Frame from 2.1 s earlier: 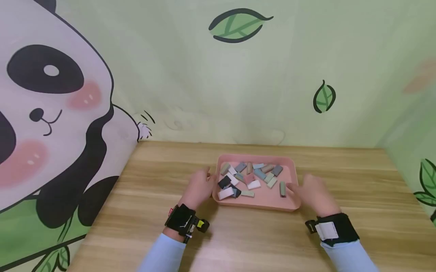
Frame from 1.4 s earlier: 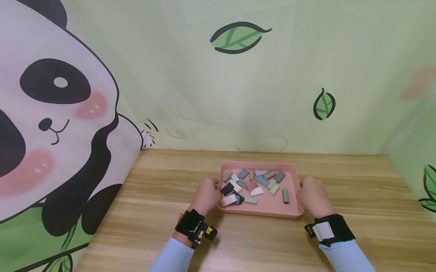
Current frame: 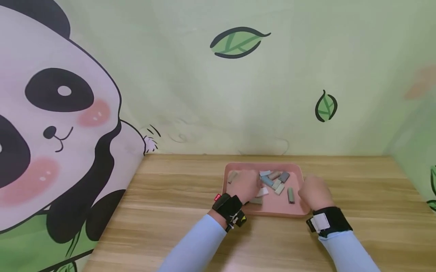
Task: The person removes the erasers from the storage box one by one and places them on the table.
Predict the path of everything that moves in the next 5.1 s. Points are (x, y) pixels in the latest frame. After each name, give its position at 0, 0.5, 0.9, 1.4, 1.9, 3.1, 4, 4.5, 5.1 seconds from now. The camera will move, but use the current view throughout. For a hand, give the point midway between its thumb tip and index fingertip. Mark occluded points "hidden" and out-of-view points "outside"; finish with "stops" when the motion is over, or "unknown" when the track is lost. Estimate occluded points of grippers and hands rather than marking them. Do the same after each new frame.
pink eraser: hidden hidden hidden hidden (209, 162) (194, 176) (192, 178) stops

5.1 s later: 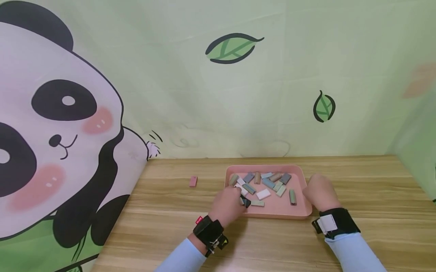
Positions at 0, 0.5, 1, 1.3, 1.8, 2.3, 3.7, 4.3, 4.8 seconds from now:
white eraser: hidden hidden (237, 195) (224, 174) (200, 165) (203, 174) hidden (205, 181) (205, 181)
left hand: (238, 198) (233, 196) (233, 191) (222, 172) (202, 164) (204, 173) (215, 157) (249, 160) (263, 176)

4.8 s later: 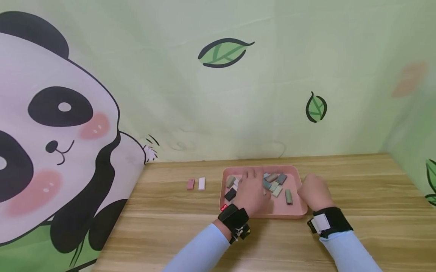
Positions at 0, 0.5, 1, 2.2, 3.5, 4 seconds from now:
white eraser: hidden hidden hidden (212, 166) (182, 180) hidden
left hand: (259, 177) (259, 192) (259, 194) (212, 164) (184, 177) (186, 172)

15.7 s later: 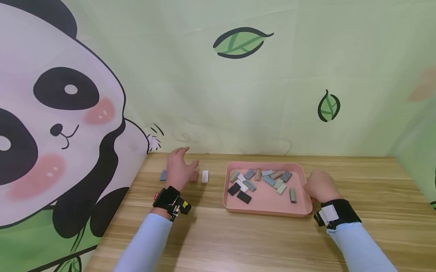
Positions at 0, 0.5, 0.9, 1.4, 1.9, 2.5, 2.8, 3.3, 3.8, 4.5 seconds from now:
black eraser: (244, 197) (244, 197) (244, 197) (246, 198) (247, 199) (247, 200) (247, 199) (224, 174) (200, 184) (201, 191)
left hand: (193, 153) (226, 162) (242, 181) (244, 195) (243, 196) (244, 196) (245, 197) (226, 173) (201, 182) (201, 189)

